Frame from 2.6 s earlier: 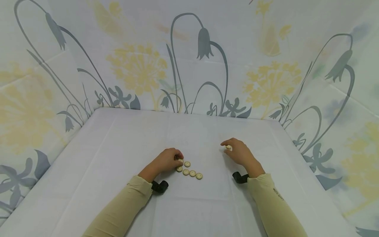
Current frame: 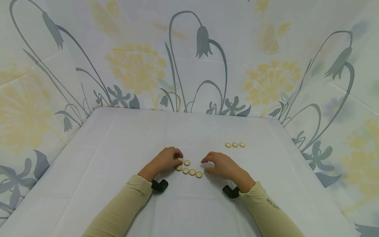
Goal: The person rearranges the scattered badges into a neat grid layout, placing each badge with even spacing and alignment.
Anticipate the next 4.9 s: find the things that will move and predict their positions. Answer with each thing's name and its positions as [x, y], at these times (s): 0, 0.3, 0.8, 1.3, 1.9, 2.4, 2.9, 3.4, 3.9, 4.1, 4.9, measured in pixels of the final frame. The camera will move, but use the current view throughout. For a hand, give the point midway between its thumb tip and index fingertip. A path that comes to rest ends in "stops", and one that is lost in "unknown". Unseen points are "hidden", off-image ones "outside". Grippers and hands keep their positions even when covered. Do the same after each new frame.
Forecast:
round cream badge: [199, 174] [199, 174] [199, 174] [198, 174] [199, 174] [200, 173] [202, 169] [207, 164] [211, 158] [213, 156] [220, 152]
right hand: [205, 167] [202, 170] [201, 174] [200, 175] [201, 175] [202, 174] [204, 169] [208, 163] [213, 159] [215, 157] [221, 153]

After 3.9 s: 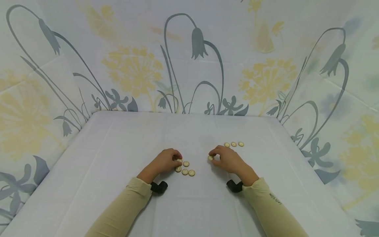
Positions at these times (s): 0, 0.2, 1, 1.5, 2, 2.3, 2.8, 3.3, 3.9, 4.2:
round cream badge: [210, 158] [212, 156] [219, 152] [222, 150] [226, 150] stops
right hand: [212, 159] [214, 157] [220, 153] [224, 150] [227, 149] stops

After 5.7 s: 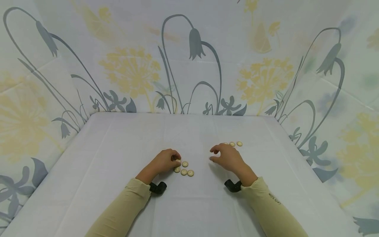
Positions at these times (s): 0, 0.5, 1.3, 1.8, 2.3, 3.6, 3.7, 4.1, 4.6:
round cream badge: [191, 173] [191, 173] [191, 173] [191, 173] [190, 173] [191, 177] [192, 177] [193, 175] [199, 168]
right hand: [212, 155] [205, 160] [197, 167] [194, 172] [194, 175] [193, 177] [193, 177] [195, 174] [199, 168]

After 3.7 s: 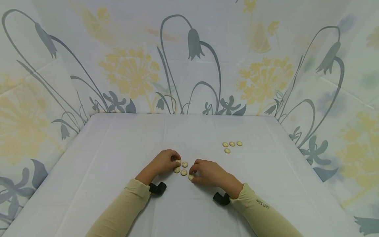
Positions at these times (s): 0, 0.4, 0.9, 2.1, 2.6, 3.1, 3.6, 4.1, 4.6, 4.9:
round cream badge: [191, 177] [193, 175] [198, 169] [215, 154] [222, 150] [227, 148] [231, 148] [234, 149] stops
right hand: [193, 178] [195, 174] [199, 169] [217, 154] [222, 150] [227, 148] [231, 147] [234, 148] stops

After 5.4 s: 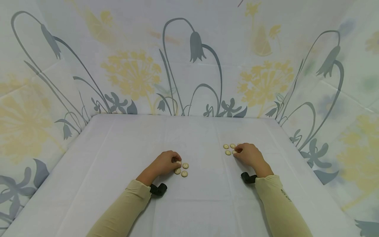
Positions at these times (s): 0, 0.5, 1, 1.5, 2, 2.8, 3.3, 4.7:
right hand: [235, 152] [235, 151] [232, 149] [225, 150] [216, 153] [202, 162] [193, 166] [186, 174]

